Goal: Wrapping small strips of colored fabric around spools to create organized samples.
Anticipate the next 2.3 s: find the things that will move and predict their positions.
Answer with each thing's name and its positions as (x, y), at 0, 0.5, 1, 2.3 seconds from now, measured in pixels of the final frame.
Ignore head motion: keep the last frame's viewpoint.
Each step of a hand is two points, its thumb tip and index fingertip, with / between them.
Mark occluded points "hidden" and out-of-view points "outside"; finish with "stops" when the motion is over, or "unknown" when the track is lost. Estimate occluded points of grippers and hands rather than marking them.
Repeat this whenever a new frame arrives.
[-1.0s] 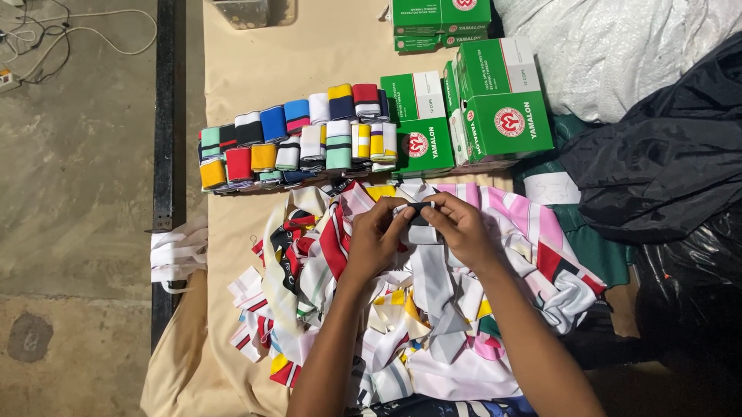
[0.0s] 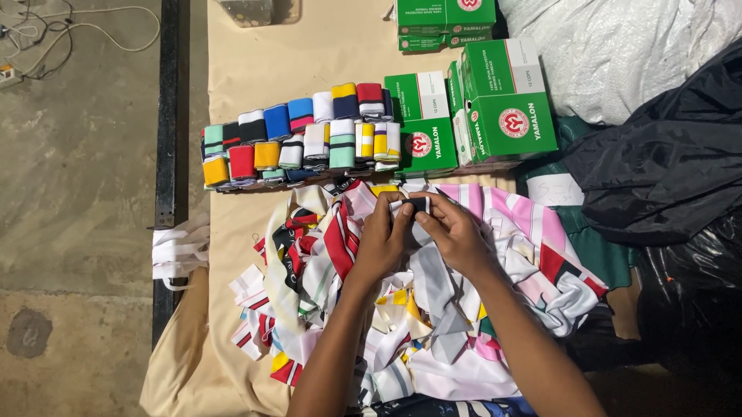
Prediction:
right hand: (419, 213)/(410, 195) (420, 215)/(412, 212) (427, 213)/(421, 209) (426, 212)/(421, 205)

